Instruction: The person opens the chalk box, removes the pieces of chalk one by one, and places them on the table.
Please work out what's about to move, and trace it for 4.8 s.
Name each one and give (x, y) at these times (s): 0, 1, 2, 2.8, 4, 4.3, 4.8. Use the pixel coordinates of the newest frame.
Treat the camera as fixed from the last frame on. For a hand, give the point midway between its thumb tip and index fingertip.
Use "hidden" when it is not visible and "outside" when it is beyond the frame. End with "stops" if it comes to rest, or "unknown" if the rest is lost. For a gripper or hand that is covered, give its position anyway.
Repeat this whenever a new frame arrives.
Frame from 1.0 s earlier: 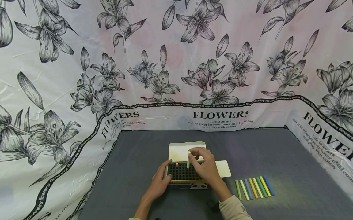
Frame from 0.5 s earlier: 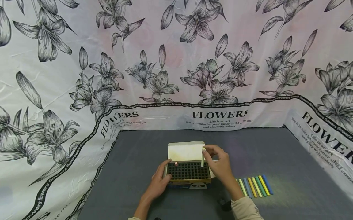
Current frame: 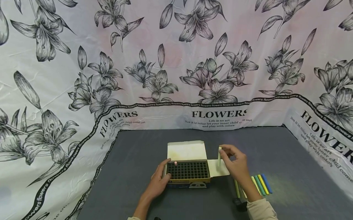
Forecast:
pale cream chalk stick: (219, 156) (262, 167) (271, 182) stops
right hand: (222, 149) (262, 159) (267, 173) (267, 173) (222, 150) (213, 152) (198, 156)

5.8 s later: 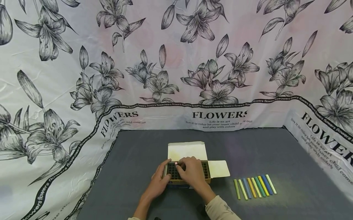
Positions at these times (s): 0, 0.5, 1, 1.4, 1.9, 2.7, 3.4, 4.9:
pink chalk stick: (176, 163) (176, 163) (176, 163) (176, 162) (175, 161) (184, 159) (200, 158) (247, 164)
right hand: (180, 164) (178, 164) (178, 163) (178, 161) (178, 160) (187, 154) (203, 150) (249, 156)

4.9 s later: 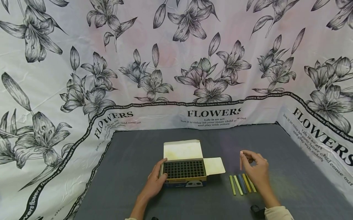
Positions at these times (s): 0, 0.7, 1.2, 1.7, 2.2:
pink chalk stick: (241, 161) (266, 171) (270, 178) stops
right hand: (243, 153) (265, 161) (267, 168) (266, 170) (268, 166)

